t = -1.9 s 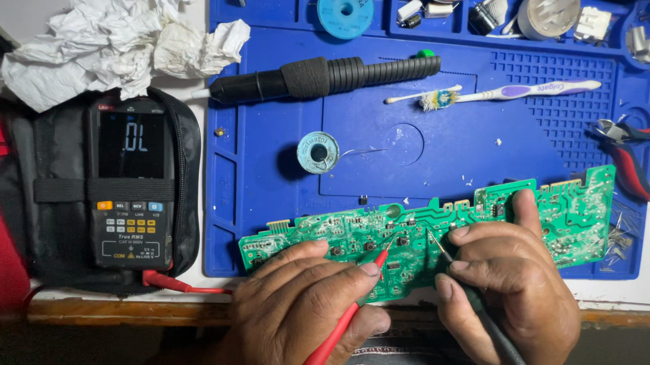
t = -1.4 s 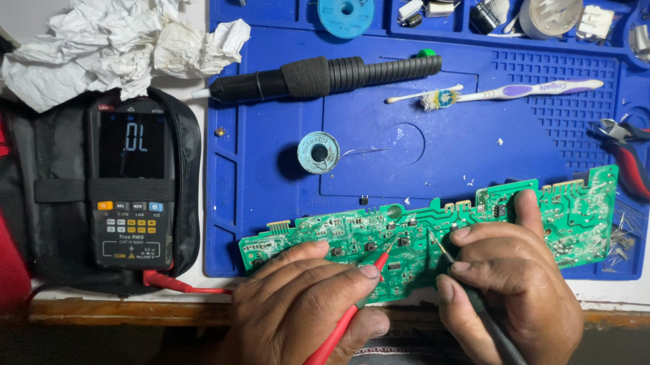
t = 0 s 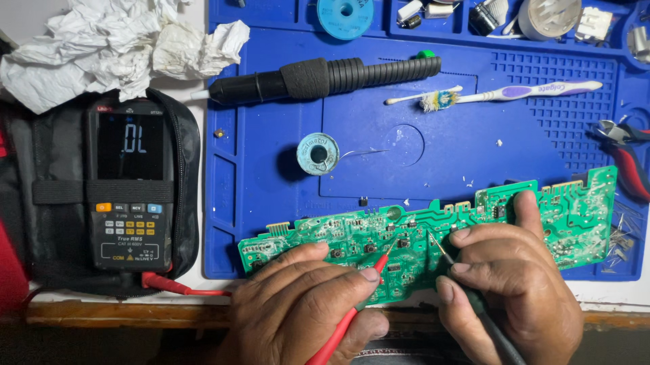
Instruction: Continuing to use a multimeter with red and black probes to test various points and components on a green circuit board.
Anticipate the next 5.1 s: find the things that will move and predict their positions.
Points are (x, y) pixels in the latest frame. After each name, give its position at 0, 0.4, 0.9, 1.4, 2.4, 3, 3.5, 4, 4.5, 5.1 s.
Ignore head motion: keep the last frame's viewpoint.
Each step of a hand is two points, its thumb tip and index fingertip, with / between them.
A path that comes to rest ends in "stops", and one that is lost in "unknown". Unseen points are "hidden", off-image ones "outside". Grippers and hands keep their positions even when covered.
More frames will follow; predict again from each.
left hand: (382, 320)/(367, 279) (374, 317)/(364, 280) (365, 307)/(364, 288) (360, 308)/(366, 293) (367, 299)/(371, 289) (377, 310)/(374, 287) (386, 310)/(379, 284) stops

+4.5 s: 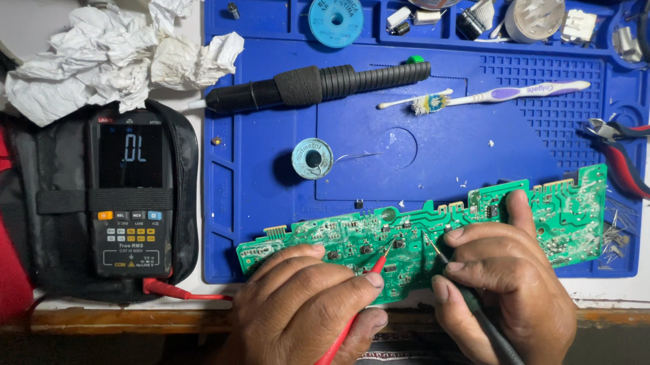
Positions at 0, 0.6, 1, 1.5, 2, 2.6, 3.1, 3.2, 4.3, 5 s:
red multimeter probe: (354, 314) (354, 315) (353, 315) (353, 315) (350, 318) (350, 323) (354, 316) (351, 315) (358, 315) (355, 290)
left hand: (381, 311)/(373, 284) (381, 309)/(374, 286) (379, 310)/(372, 286) (379, 310)/(373, 284) (377, 308)/(373, 285) (386, 306)/(371, 287) (383, 306)/(373, 285) (385, 304)/(373, 285) (398, 320)/(383, 276) (407, 300)/(394, 247)

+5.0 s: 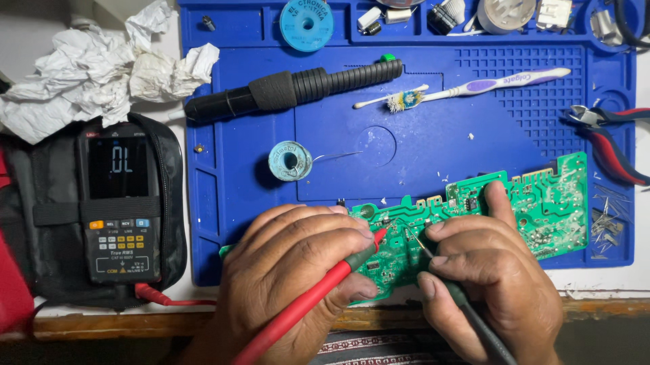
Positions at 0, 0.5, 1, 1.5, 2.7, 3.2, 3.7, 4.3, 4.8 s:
red multimeter probe: (325, 285) (334, 283) (336, 276) (312, 288) (310, 304) (311, 309) (302, 306) (302, 302) (296, 297)
black multimeter probe: (458, 295) (474, 310) (469, 306) (467, 303) (472, 254) (470, 288) (466, 302) stops
left hand: (372, 292)/(366, 242) (371, 299)/(364, 242) (371, 291)/(361, 239) (348, 294)/(347, 249) (356, 294)/(336, 265) (364, 293)/(341, 267) (364, 291)/(342, 260) (360, 291)/(343, 256) (334, 297)/(337, 252)
right hand: (426, 276)/(441, 270) (443, 291)/(461, 286) (440, 288)/(453, 283) (442, 285)/(453, 281) (463, 259)/(467, 244) (445, 270)/(463, 266) (442, 284)/(456, 281) (443, 284)/(458, 278) (447, 286)/(462, 283)

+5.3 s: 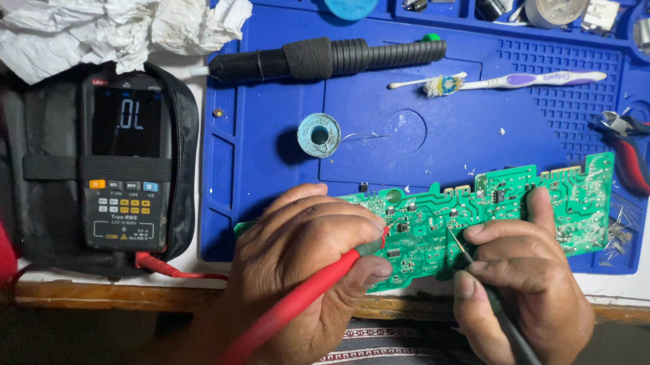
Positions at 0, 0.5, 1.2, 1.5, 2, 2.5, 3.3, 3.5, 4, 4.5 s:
red multimeter probe: (330, 275) (332, 274) (332, 275) (331, 277) (329, 278) (332, 276) (318, 246) (314, 237) (318, 247) (320, 244)
black multimeter probe: (492, 296) (492, 296) (492, 297) (493, 297) (493, 297) (493, 296) (489, 293) (487, 292) (440, 286) (429, 287)
green circuit board: (428, 226) (428, 227) (428, 227) (428, 227) (428, 227) (428, 226) (424, 224) (422, 223) (416, 217) (413, 210)
left hand: (380, 270)/(372, 232) (382, 272)/(374, 230) (382, 274)/(376, 234) (375, 271)/(374, 237) (376, 268)/(371, 237) (379, 270)/(373, 233) (386, 246)/(368, 216) (377, 242)/(365, 213) (388, 246)/(361, 217) (381, 236)/(359, 216)
right hand: (468, 279)/(487, 276) (469, 279)/(484, 275) (469, 281)/(486, 276) (469, 279)/(486, 276) (470, 279)/(487, 276) (470, 280)/(487, 275) (464, 278)/(484, 270) (463, 277)/(479, 270) (410, 268)/(427, 261) (398, 262)/(408, 265)

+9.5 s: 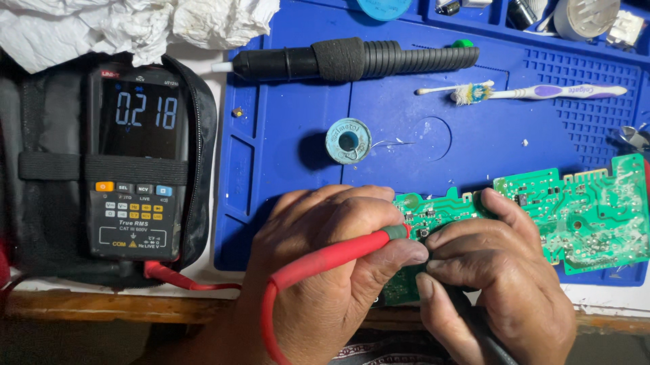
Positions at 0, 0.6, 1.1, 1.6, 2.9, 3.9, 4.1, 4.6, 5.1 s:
red multimeter probe: (345, 251) (361, 244) (368, 230) (345, 251) (346, 259) (355, 274) (352, 277) (332, 280) (338, 288)
black multimeter probe: (459, 300) (465, 299) (456, 278) (460, 303) (460, 305) (463, 305) (464, 304) (467, 313) (468, 313)
left hand: (422, 251)/(396, 223) (424, 254)/(399, 234) (419, 246)/(394, 227) (422, 256)/(398, 226) (425, 255)/(398, 226) (426, 268)/(401, 236) (424, 275)/(403, 234) (384, 280)/(369, 235) (384, 295)/(374, 242)
right hand: (424, 273)/(436, 277) (430, 270)/(441, 268) (430, 261)/(441, 259) (425, 272)/(437, 279) (424, 278)/(436, 278) (426, 281)/(439, 279) (428, 283)/(442, 281) (429, 282)/(440, 284) (427, 287)/(442, 283)

